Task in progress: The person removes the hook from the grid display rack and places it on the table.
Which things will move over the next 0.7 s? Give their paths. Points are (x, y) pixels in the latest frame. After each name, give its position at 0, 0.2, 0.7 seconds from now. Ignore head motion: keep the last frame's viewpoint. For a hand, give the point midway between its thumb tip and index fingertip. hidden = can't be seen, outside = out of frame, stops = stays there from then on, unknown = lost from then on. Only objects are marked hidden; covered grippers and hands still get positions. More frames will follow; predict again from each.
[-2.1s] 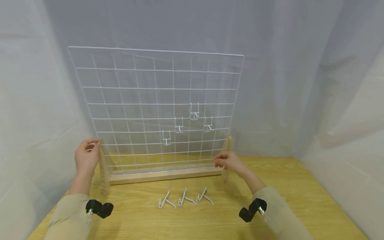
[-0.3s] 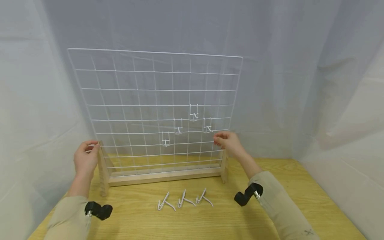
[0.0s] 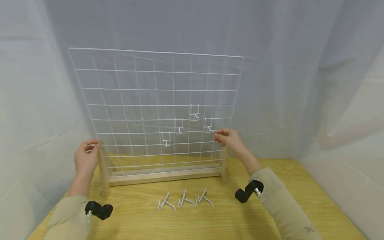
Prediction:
right hand: (209, 134) (209, 131) (206, 127)

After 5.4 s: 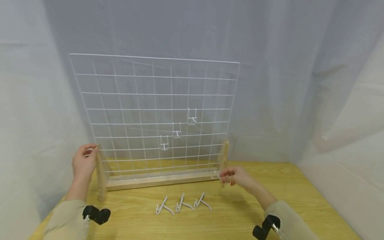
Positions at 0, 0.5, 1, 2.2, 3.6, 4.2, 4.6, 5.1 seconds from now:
white metal hook: (217, 175) (218, 182) (218, 188) (218, 199) stops
right hand: (215, 176) (215, 181) (216, 186) (216, 197) (218, 195) (214, 182) (208, 174) (202, 168)

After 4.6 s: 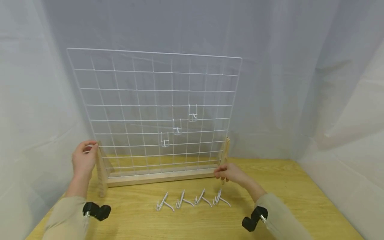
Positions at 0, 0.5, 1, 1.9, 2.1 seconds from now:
right hand: (208, 171) (203, 165) (195, 159) (181, 147) (178, 146)

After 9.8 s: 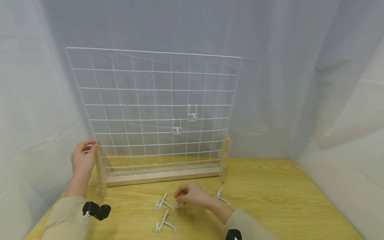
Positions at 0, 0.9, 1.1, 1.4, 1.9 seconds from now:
right hand: (172, 197) (178, 173) (180, 167) (182, 160) (181, 153)

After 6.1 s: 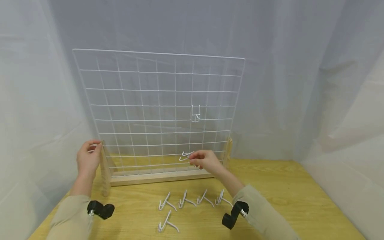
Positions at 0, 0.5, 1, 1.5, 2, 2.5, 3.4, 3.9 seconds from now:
white metal hook: (188, 157) (187, 165) (188, 172) (188, 182) (187, 192) (187, 202) (185, 214) (186, 215)
right hand: (185, 158) (185, 167) (187, 174) (187, 183) (187, 192) (186, 200) (185, 211) (186, 215)

